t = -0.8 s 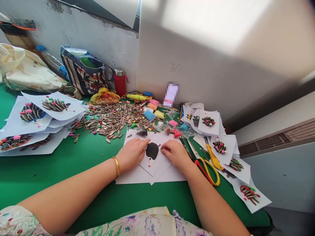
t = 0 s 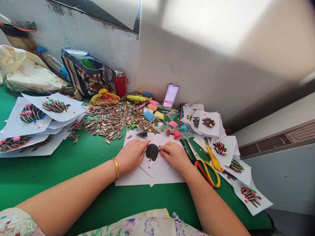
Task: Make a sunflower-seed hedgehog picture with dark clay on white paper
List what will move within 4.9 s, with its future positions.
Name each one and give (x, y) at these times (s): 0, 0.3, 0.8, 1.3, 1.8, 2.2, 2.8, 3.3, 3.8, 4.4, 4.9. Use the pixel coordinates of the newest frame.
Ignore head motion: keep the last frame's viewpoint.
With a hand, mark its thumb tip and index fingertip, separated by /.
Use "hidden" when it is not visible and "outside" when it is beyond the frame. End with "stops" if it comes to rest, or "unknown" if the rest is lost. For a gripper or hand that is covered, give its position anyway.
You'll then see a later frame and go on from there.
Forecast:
small brown clay leg piece: (159, 147) (159, 147) (159, 147) (159, 147) (159, 147) (159, 147) (159, 147) (159, 147) (158, 147) (160, 152) (159, 156)
right hand: (161, 151)/(159, 150) (161, 151)/(158, 150) (166, 156)/(159, 151) (165, 157)/(159, 150) (166, 153)/(159, 148) (165, 155)/(157, 151) (166, 156)/(157, 150) (166, 157)/(158, 152) (161, 147)/(157, 146) (163, 156)/(160, 155) (160, 157)/(158, 157)

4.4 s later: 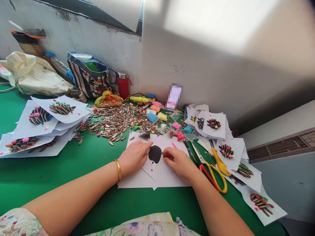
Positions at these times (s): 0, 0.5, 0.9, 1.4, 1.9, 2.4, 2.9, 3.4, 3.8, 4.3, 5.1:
right hand: (166, 159)/(163, 157) (163, 159)/(161, 159) (163, 160)/(161, 159) (170, 150)/(170, 146) (168, 149)/(168, 145) (169, 149)/(165, 138) (169, 152)/(160, 146) (170, 159)/(161, 156) (171, 159)/(161, 154) (170, 158)/(161, 152) (169, 160)/(161, 155)

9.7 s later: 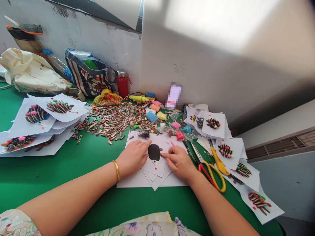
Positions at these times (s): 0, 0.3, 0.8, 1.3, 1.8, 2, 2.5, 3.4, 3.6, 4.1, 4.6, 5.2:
pink clay modelling tool: (172, 144) (172, 144) (175, 146) (178, 144) (165, 145) (164, 147) (162, 149) (162, 150) (162, 152) (161, 151) (161, 151) (161, 155)
left hand: (146, 154)/(152, 143) (146, 154)/(152, 143) (151, 157)/(156, 146) (159, 185)/(161, 176) (158, 183)/(161, 170) (157, 183)/(162, 169) (158, 182)/(162, 169) stops
right hand: (168, 158)/(161, 154) (167, 157)/(162, 151) (176, 148)/(175, 144) (181, 148)/(179, 146) (167, 147)/(164, 145) (169, 149)/(163, 144) (165, 149)/(162, 149) (166, 150)/(165, 152) (165, 152)/(164, 154) (165, 151)/(164, 153) (165, 151)/(165, 153) (164, 154)/(163, 156)

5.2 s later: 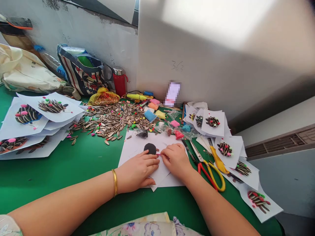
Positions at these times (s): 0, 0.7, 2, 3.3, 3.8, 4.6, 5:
left hand: (155, 184)/(161, 167) (154, 184)/(160, 168) (154, 184)/(160, 169) (154, 183)/(160, 169) (150, 166)/(155, 149) (151, 169)/(155, 154) (150, 171)/(155, 154)

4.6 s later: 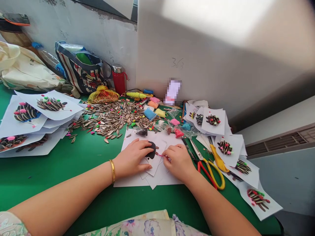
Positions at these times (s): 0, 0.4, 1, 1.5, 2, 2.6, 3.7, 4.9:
pink clay modelling tool: (161, 155) (160, 155) (161, 155) (161, 149) (160, 149) (160, 149) hidden hidden
right hand: (166, 155)/(162, 157) (166, 155)/(163, 156) (166, 155)/(162, 156) (167, 149)/(163, 150) (167, 149)/(163, 150) (167, 149)/(163, 150) (169, 150)/(161, 145) (165, 150)/(160, 147)

